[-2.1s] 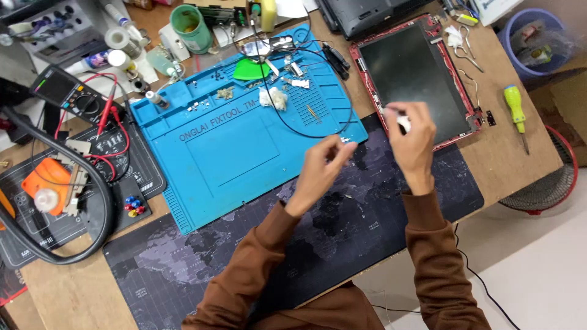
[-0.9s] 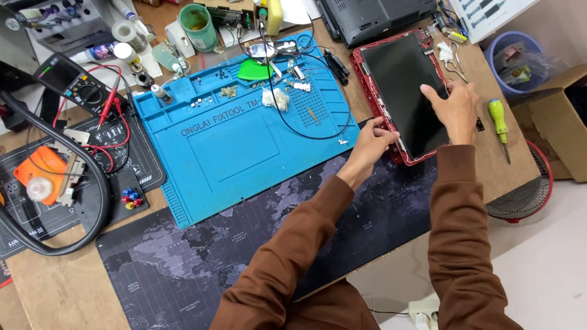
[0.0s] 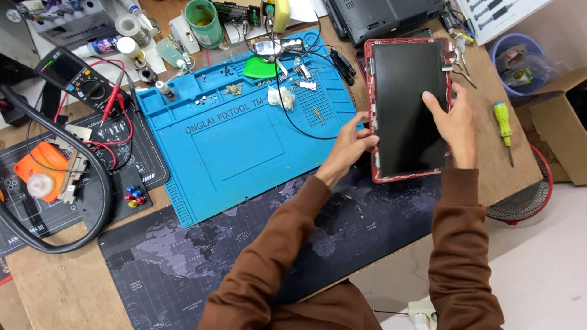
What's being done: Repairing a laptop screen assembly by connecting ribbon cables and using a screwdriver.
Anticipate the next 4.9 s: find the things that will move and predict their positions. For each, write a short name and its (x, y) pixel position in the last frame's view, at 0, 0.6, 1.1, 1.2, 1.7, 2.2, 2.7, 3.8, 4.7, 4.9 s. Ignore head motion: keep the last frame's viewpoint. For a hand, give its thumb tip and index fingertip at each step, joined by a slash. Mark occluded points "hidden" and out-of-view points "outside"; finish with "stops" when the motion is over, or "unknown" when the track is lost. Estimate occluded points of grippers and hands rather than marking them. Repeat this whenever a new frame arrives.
red-framed laptop screen assembly: (409, 108) (347, 157) (238, 190) (226, 188) (223, 196) stops
left hand: (378, 138)/(377, 116) (302, 196)/(305, 172) (195, 212)/(201, 211) (187, 213)/(192, 213) (182, 210)/(171, 212) (185, 213)/(173, 213) (171, 209)/(167, 214) (164, 134)/(170, 128) (158, 133)/(162, 129) (157, 132)/(160, 128)
right hand: (425, 94)/(454, 87) (396, 127)/(399, 129) (271, 154)/(273, 145) (255, 151)/(257, 143) (245, 161)/(249, 151) (237, 167)/(248, 153) (260, 149)/(255, 138) (263, 140)/(260, 135) (93, 13)/(106, 14) (75, 1)/(101, 9)

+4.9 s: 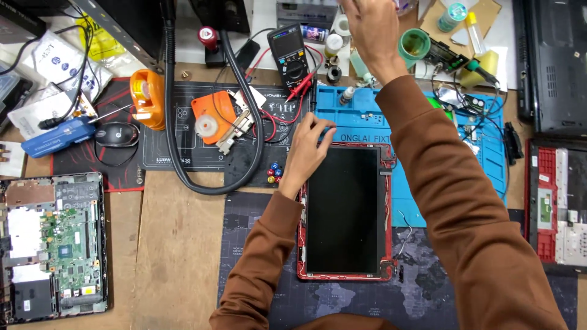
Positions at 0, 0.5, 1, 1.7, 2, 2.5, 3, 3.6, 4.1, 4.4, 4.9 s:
black precision screwdriver: hidden hidden hidden (463, 130) (457, 164) (448, 167) (459, 163) (440, 158) (436, 151) stops
right hand: outside/(354, 8) (349, 0)/(352, 1) outside (461, 127)/(515, 109) (463, 160)/(509, 155) (449, 165)/(487, 156) (462, 159)/(509, 158) (442, 152)/(477, 145) (432, 143)/(471, 138) (449, 135)/(480, 135) (436, 135)/(469, 137)

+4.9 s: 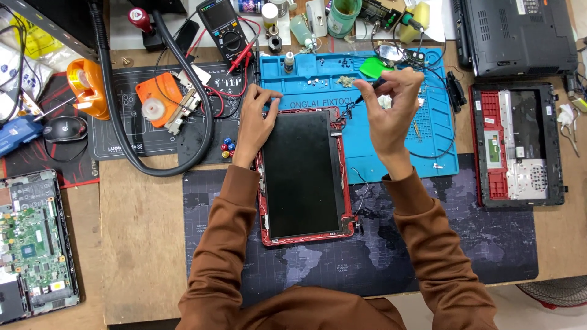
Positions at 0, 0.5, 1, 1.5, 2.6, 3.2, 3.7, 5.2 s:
black precision screwdriver: (363, 96) (355, 93) (359, 92) (360, 96) (359, 98) (359, 99) (356, 102) (382, 113)
left hand: (278, 99)/(281, 98) (276, 99)/(281, 97) (278, 98)/(283, 97) (277, 99)/(282, 98) (276, 99)/(281, 99) (276, 98)/(281, 98) (283, 103)/(286, 98) (325, 132)/(319, 131)
right hand: (360, 79)/(387, 75) (356, 80)/(372, 74) (372, 76)/(375, 69) (369, 81)/(377, 76) (367, 85)/(378, 78) (360, 90)/(381, 83) (365, 94)/(375, 86) (378, 117)/(381, 100)

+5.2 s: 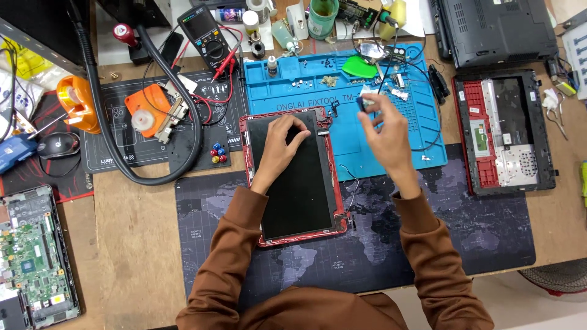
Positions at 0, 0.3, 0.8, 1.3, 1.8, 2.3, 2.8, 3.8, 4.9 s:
black precision screwdriver: (363, 110) (358, 132) (363, 148) stops
small clear plastic bag: hidden hidden hidden (327, 47) (328, 47) (339, 48) stops
left hand: (311, 132)/(305, 132) (310, 131)/(305, 132) (304, 119)/(302, 123) (302, 116)/(301, 120) stops
right hand: (360, 114)/(362, 97) (349, 128)/(351, 111) (354, 68)/(339, 50) (345, 65)/(326, 65) (349, 63)/(332, 66) (359, 64)/(342, 63) (359, 64)/(339, 63) (354, 62)/(334, 68) (359, 63)/(338, 60)

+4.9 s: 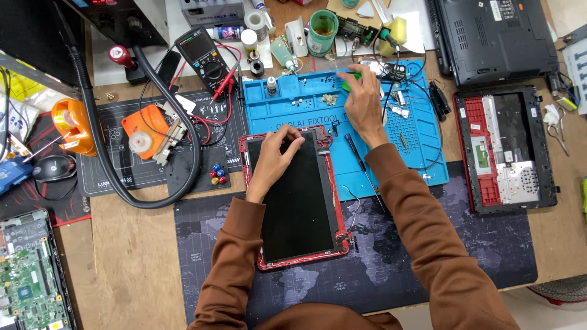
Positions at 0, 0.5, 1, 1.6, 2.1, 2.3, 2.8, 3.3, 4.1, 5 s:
right hand: (359, 82)/(338, 79) (357, 91)/(321, 76) (357, 94)/(322, 78) (356, 85)/(336, 79) (356, 84)/(335, 79) (358, 85)/(338, 77) (351, 87)/(329, 81) (348, 88)/(333, 78) (354, 85)/(339, 82) (349, 86)/(348, 82)

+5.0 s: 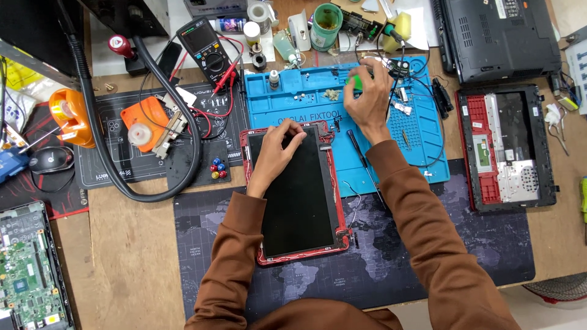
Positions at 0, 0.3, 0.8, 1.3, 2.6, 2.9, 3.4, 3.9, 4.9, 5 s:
small clear plastic bag: (350, 62) (356, 61) (353, 62) (352, 59) (348, 59) (349, 59) (346, 59) (347, 64) (295, 135) (296, 135)
left hand: (304, 134)/(303, 137) (304, 134)/(303, 138) (304, 133)/(303, 137) (303, 135)/(302, 139) (303, 134)/(303, 136) (303, 133)/(303, 137) (304, 133)/(302, 136) (302, 131)/(302, 137) (290, 121)/(296, 130) (289, 121)/(298, 124)
right hand: (353, 81)/(351, 77) (360, 79)/(355, 67) (343, 78)/(351, 80) (351, 76)/(354, 88) (355, 80)/(336, 80) (360, 80)/(344, 71) (359, 81)/(338, 71) (355, 78)/(347, 70) (293, 126)/(293, 123) (296, 124)/(294, 124)

